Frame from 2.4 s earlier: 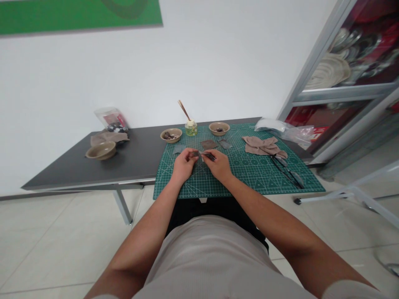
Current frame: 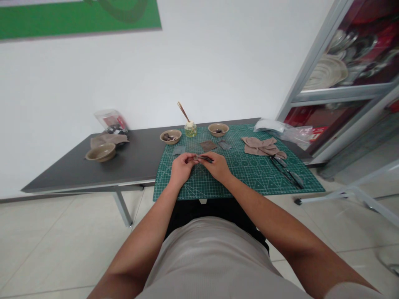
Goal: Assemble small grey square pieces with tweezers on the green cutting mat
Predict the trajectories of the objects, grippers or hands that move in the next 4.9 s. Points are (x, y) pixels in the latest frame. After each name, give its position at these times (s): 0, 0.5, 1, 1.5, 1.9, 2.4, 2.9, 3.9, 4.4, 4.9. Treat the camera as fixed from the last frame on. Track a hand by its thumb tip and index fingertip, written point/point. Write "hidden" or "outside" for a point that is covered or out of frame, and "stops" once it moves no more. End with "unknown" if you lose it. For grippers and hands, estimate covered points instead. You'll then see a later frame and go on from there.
left hand: (197, 162)/(197, 156) (197, 162)/(197, 157) (197, 162)/(197, 157) (197, 162)/(197, 157) (197, 161)/(197, 156) (196, 159)/(194, 152) (195, 159)/(193, 153) (196, 160)/(195, 152) (202, 162)/(205, 161) (202, 163)/(203, 165)
right hand: (199, 159)/(198, 158) (199, 160)/(197, 159) (199, 160)/(198, 158) (200, 159)/(198, 157) (200, 159)/(200, 158) (206, 154)/(204, 153) (205, 154)/(208, 149) (199, 159)/(197, 156) (207, 162)/(204, 161) (206, 164)/(205, 166)

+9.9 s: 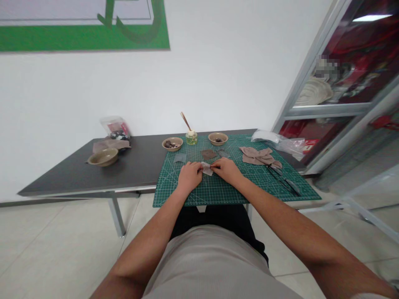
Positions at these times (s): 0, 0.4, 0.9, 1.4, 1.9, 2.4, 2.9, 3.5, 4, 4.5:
left hand: (200, 171)/(202, 172) (201, 171)/(202, 172) (201, 171)/(202, 172) (201, 170)/(202, 172) (201, 170)/(202, 172) (201, 170)/(202, 172) (201, 170)/(202, 172) (201, 170)/(202, 171) (202, 172)/(206, 163) (202, 168)/(202, 168)
right hand: (210, 169)/(208, 169) (209, 169)/(207, 170) (209, 169)/(207, 170) (208, 170)/(205, 170) (207, 168)/(205, 169) (207, 169)/(204, 170) (208, 171)/(206, 171) (207, 171)/(204, 172) (206, 171)/(207, 161) (207, 173)/(209, 159)

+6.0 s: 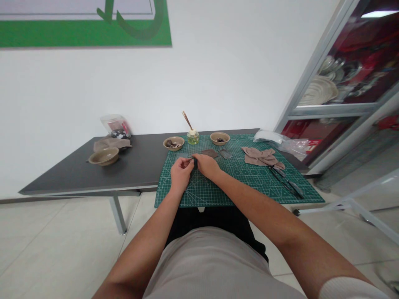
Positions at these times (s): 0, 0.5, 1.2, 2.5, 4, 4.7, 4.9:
right hand: (198, 161)/(192, 157) (195, 159)/(198, 159) (185, 166)/(180, 165) (200, 161)/(198, 158) (198, 166)/(198, 168) (203, 164)/(203, 164) (200, 165)/(194, 159)

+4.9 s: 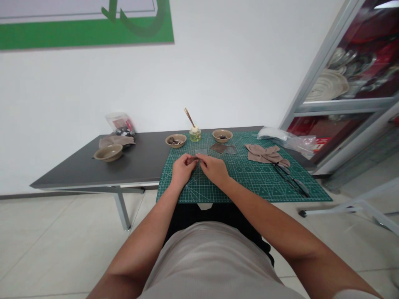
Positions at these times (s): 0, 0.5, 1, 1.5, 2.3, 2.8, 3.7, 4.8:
right hand: (202, 162)/(196, 156) (198, 165)/(189, 158) stops

